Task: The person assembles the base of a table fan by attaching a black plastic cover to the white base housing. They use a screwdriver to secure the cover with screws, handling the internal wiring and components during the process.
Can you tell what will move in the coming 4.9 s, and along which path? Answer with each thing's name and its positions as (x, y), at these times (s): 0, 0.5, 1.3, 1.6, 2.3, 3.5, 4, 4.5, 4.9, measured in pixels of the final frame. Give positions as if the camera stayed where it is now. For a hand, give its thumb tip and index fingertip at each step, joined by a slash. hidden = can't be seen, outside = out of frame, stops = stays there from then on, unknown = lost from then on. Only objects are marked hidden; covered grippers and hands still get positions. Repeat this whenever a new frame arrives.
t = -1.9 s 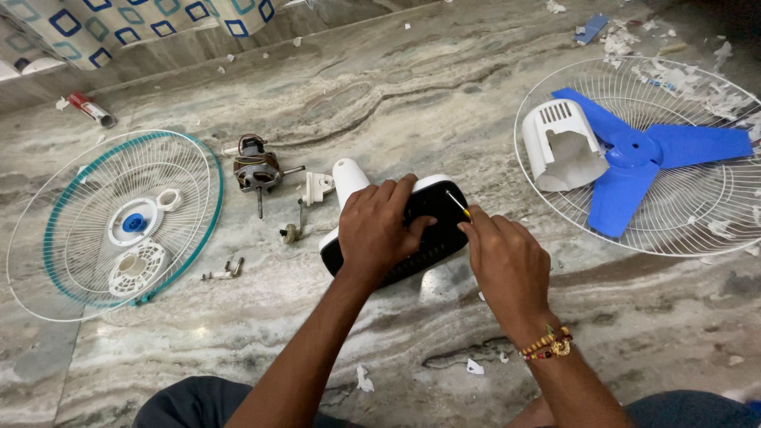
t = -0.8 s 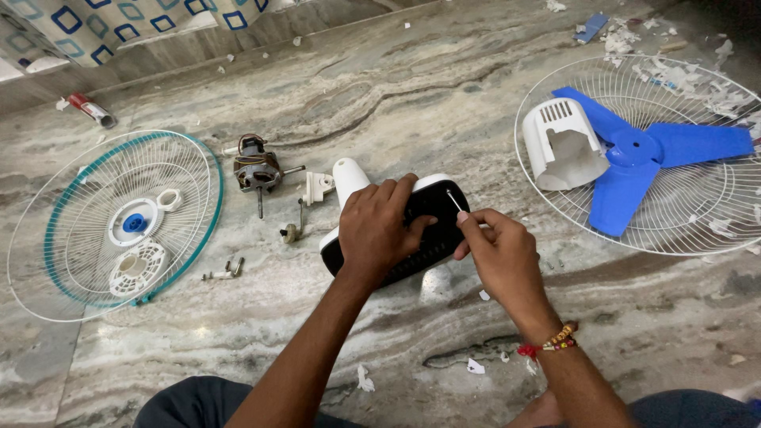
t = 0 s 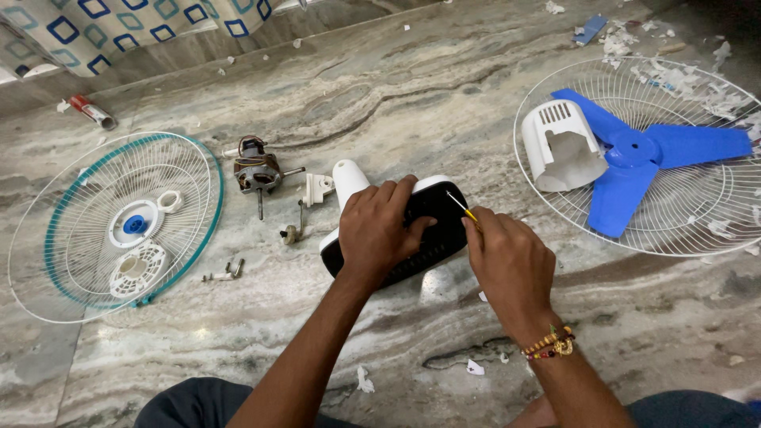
yellow-handled screwdriver: (471, 215) (474, 223) (470, 216) (474, 212) (491, 207) (489, 206) (498, 203) (588, 209) (585, 249)
small metal screw: (447, 193) (448, 192) (447, 192) (448, 194) (453, 197) (462, 204) (468, 203) hidden hidden
right hand: (467, 221)/(476, 215) (463, 220)/(466, 231) (463, 223)/(473, 214) (467, 219)/(475, 206) (462, 212)/(476, 219) (461, 206)/(463, 214) (470, 204)/(469, 206) (561, 214)/(574, 211) (567, 256)/(577, 255)

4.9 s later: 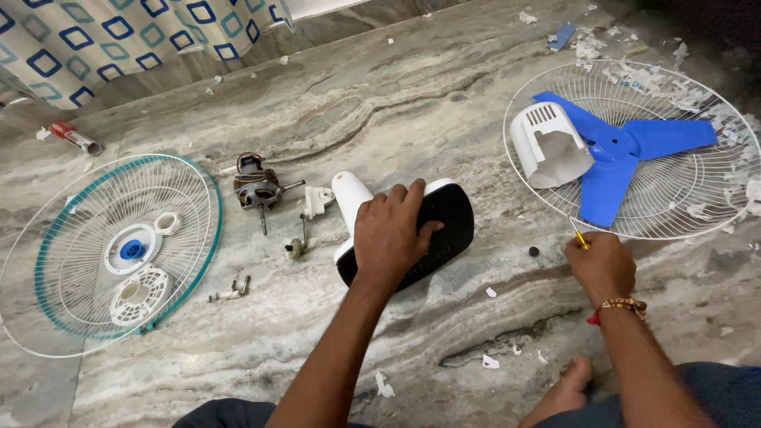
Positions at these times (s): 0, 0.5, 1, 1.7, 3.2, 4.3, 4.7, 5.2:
yellow-handled screwdriver: (581, 240) (582, 250) (582, 249) (574, 252) (522, 269) (527, 292) stops
black vented base cover: (421, 241) (416, 241) (417, 240) (419, 241) (420, 243) (417, 247) (421, 255) (414, 255)
left hand: (439, 227)/(419, 186) (436, 226)/(417, 184) (437, 225)/(418, 188) (439, 226)/(419, 188) (440, 229)/(421, 189) (437, 234)/(418, 194) (442, 244)/(433, 186) (356, 278)/(321, 241)
right hand: (565, 248)/(574, 246) (566, 255)/(575, 253) (563, 256)/(571, 257) (559, 257)/(570, 257) (517, 283)/(526, 275) (484, 231)/(504, 197) (459, 237)/(470, 189) (457, 243)/(471, 188)

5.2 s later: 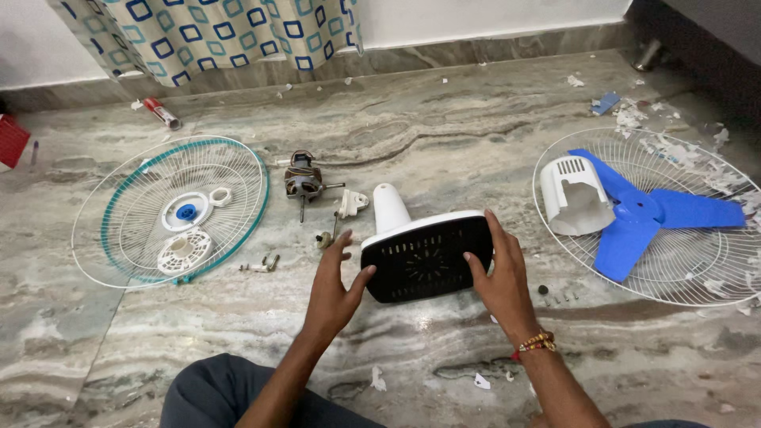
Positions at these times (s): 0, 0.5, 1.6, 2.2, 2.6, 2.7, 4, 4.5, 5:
black vented base cover: (427, 259) (412, 255) (407, 236) (409, 235) (414, 230) (416, 228) (425, 240) (428, 254) (421, 269)
white fan base housing: (408, 225) (404, 221) (404, 208) (404, 205) (411, 198) (413, 196) (425, 211) stops
left hand: (371, 270)/(347, 232) (361, 269)/(345, 238) (358, 244)/(344, 232) (359, 245)/(346, 236) (369, 251)/(349, 224) (373, 254)/(351, 221) (373, 258)/(357, 240) (366, 265)/(358, 260) (361, 279)/(366, 268)
right hand: (467, 256)/(488, 208) (455, 260)/(483, 213) (455, 254)/(477, 219) (447, 259)/(477, 216) (453, 257)/(483, 213) (457, 255)/(483, 211) (474, 249)/(492, 228) (492, 253)/(497, 244) (486, 273)/(487, 265)

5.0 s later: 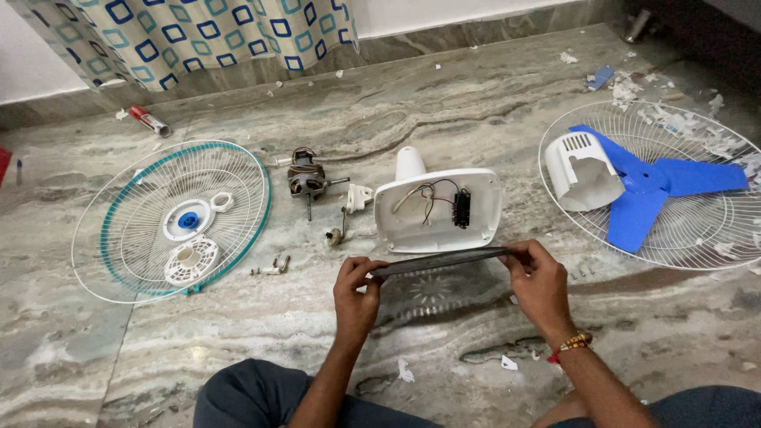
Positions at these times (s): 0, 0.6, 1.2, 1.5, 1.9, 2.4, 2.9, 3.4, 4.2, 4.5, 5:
black vented base cover: (441, 259) (445, 259) (445, 264) (440, 274) (442, 293) (445, 301) (444, 300) (443, 303) (453, 299) (451, 295) (457, 287)
left hand: (381, 274)/(386, 263) (379, 270)/(374, 265) (362, 265)/(353, 244) (369, 270)/(360, 255) (379, 278)/(373, 266) (375, 273)/(371, 266) (378, 279)/(372, 269) (382, 288)/(371, 272) (390, 285)/(384, 271) (372, 276)/(367, 269) (378, 285)/(382, 254)
right hand: (506, 258)/(507, 250) (513, 258)/(512, 251) (516, 261)/(511, 252) (514, 271)/(510, 266) (503, 272)/(505, 269) (503, 273)/(508, 274) (492, 278)/(502, 272) (482, 288)/(500, 274) (496, 283)/(510, 274) (497, 278)/(510, 270) (510, 261)/(508, 260)

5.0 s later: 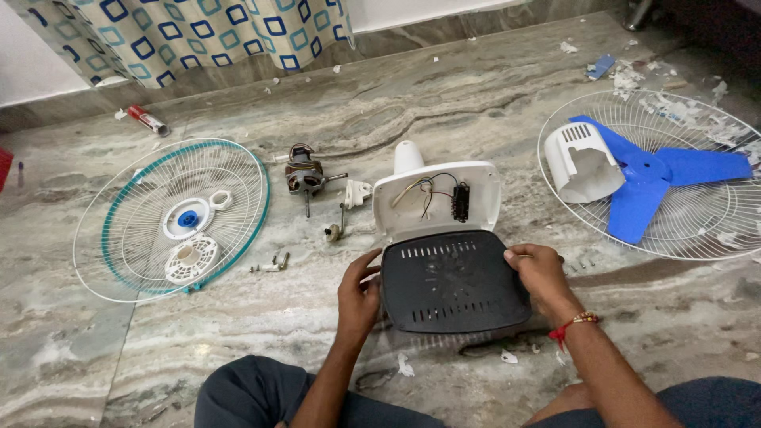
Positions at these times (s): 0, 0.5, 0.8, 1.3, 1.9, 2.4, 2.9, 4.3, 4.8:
black vented base cover: (454, 282) (455, 275) (458, 274) (449, 261) (504, 223) (569, 202) (701, 174) (703, 218) (703, 218)
left hand: (375, 280)/(379, 249) (376, 267)/(370, 246) (384, 270)/(384, 256) (375, 265)/(379, 255) (363, 259)/(366, 248) (346, 255)/(359, 243) (349, 250)/(361, 240) (360, 252)/(363, 244) (365, 251)/(366, 244)
right hand: (508, 255)/(507, 253) (509, 244)/(506, 243) (514, 238)/(510, 233) (532, 220)/(510, 229) (587, 218)/(577, 215) (666, 215)/(652, 213) (742, 235)/(740, 222) (645, 222)/(645, 216) (532, 258)/(536, 242)

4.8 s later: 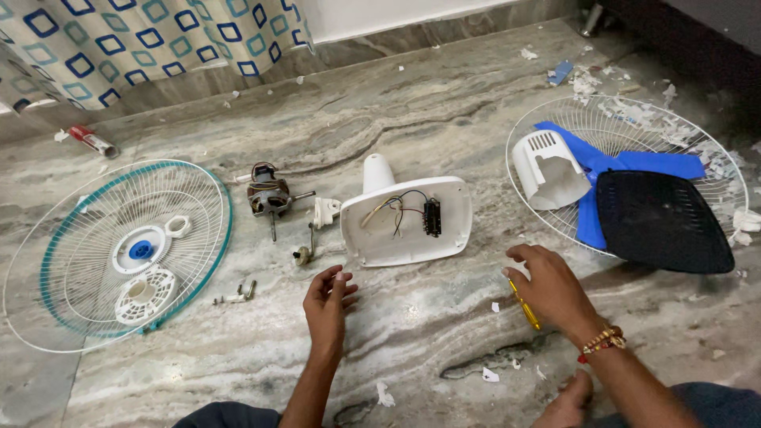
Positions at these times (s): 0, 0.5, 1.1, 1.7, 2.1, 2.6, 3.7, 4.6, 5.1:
yellow-handled screwdriver: (523, 304) (519, 296) (506, 254) (472, 261) (503, 243) (507, 242) (487, 255) (499, 246) (491, 253)
bundle of coloured wires: (391, 206) (391, 206) (391, 206) (391, 206) (397, 207) (416, 245) (441, 269) (423, 266) (425, 276)
left hand: (338, 276)/(340, 267) (342, 270)/(344, 262) (344, 272)/(347, 266) (364, 285)/(357, 269) (383, 242)/(363, 213) (406, 268)/(405, 260) (416, 304)/(436, 279) (398, 274)/(396, 252) (407, 292)/(412, 274)
right hand: (508, 271)/(511, 255) (508, 286)/(511, 265) (505, 262)/(508, 249) (459, 261)/(458, 270) (473, 251)/(472, 253) (479, 244)/(474, 249) (464, 254)/(455, 267) (475, 244)/(465, 255) (471, 254)/(461, 257)

